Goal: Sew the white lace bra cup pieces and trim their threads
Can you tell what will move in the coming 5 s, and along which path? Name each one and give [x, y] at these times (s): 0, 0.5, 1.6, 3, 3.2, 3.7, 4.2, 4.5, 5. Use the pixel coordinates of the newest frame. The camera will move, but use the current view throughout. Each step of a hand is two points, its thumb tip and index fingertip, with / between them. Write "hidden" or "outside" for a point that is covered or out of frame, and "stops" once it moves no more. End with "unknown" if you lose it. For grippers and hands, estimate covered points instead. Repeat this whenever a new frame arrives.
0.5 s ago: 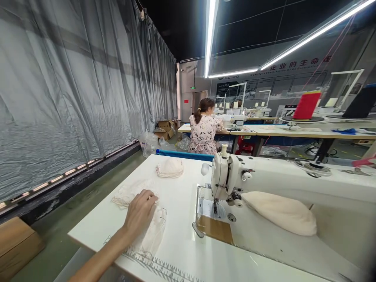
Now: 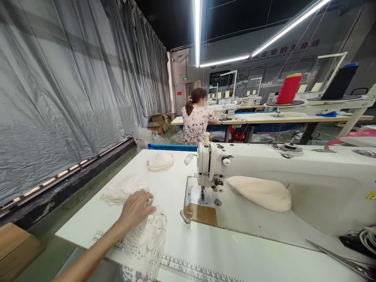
white lace bra cup piece: [145, 243] outside outside outside outside outside outside outside outside
left hand: [153, 205]/[153, 202] outside outside outside outside outside outside outside outside

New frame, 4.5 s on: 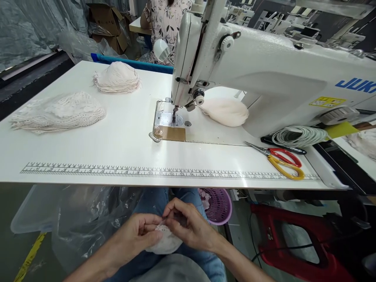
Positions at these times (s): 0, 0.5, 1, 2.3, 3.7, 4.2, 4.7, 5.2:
white lace bra cup piece: [164, 240] [161, 233] [155, 242] [150, 239] [114, 245] [128, 240] [124, 246] [130, 210]
left hand: [168, 231]/[172, 226] [163, 225]/[163, 227] [148, 231]/[149, 235] [150, 237]/[144, 246] [97, 239]/[85, 239] [103, 239]/[93, 238] [114, 248]/[100, 249] [124, 205]/[120, 206]
right hand: [168, 222]/[166, 219] [173, 221]/[168, 217] [170, 244]/[171, 231] [160, 240]/[165, 238] [141, 248]/[138, 230] [149, 222]/[156, 220] [138, 248]/[141, 234] [123, 227]/[117, 218]

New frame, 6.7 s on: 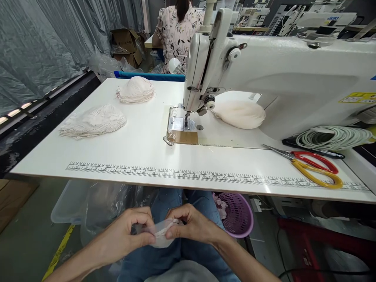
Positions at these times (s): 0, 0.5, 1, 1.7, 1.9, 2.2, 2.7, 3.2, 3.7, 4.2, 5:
white lace bra cup piece: [162, 233] [159, 238] [163, 237] [164, 235] [168, 231] [167, 234] [165, 238] [163, 237] [167, 233] [167, 236] [162, 242]
left hand: [158, 234]/[152, 242] [159, 223]/[159, 239] [159, 233]/[160, 241] [158, 236]/[160, 245] [160, 244]/[161, 245] [162, 237]/[153, 243] [166, 237]/[159, 244] [163, 238]/[156, 245] [162, 234]/[160, 241] [163, 236]/[164, 243] [156, 240]/[160, 245]
right hand: [166, 240]/[165, 234] [166, 236]/[168, 231] [172, 227]/[175, 223] [175, 222]/[177, 221] [173, 223]/[174, 222] [175, 228]/[175, 224] [171, 239]/[169, 230] [171, 239]/[171, 236] [172, 232]/[174, 232] [171, 240]/[171, 236] [179, 231]/[180, 228]

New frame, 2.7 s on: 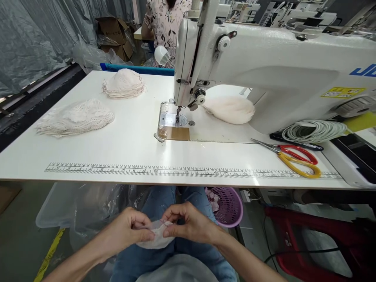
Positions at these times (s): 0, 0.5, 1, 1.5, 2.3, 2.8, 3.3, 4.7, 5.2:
white lace bra cup piece: [157, 236] [155, 235] [158, 231] [158, 234] [153, 240] [146, 242] [150, 242] [156, 237] [156, 239]
left hand: [157, 235]/[151, 243] [155, 236]/[147, 244] [153, 232]/[151, 239] [154, 234]/[156, 241] [147, 239]/[151, 244] [143, 235]/[148, 240] [146, 240]/[146, 249] [156, 235]/[144, 243] [156, 239]/[144, 243]
right hand: [162, 237]/[161, 228] [162, 237]/[163, 233] [163, 230]/[166, 230] [162, 238]/[163, 233] [171, 228]/[172, 225] [166, 226]/[168, 223] [159, 233]/[163, 230] [160, 236]/[163, 233] [158, 236]/[163, 234]

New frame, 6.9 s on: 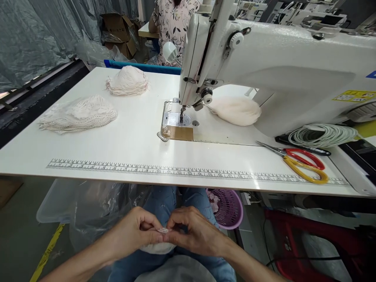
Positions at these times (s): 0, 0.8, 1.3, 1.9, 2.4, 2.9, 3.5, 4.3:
white lace bra cup piece: [159, 243] hidden hidden [200, 259] [190, 260] [190, 261] [187, 262] [187, 243]
red and yellow handled scissors: [295, 160] [295, 160] [289, 158] [284, 215] [236, 260] [210, 242] [201, 234] [220, 244]
right hand: [163, 238]/[166, 237] [193, 246]/[194, 245] [317, 165]/[312, 163] [287, 221]/[288, 206] [236, 277]/[236, 254] outside/[208, 234] [195, 264]/[197, 234] [214, 264]/[214, 234]

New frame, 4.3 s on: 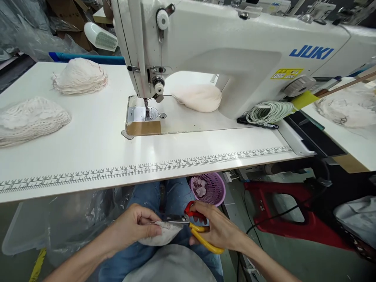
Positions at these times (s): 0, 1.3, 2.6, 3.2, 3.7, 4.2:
white lace bra cup piece: [160, 233] [163, 233] [160, 237] [160, 234] [159, 235] [174, 237]
red and yellow handled scissors: [195, 225] [194, 230] [197, 235] [195, 232] [193, 232] [246, 160]
right hand: [187, 245]/[188, 218] [187, 247]/[194, 225] [190, 250]/[196, 230] [187, 247]/[192, 226] [188, 247]/[196, 230] [245, 166]/[250, 162]

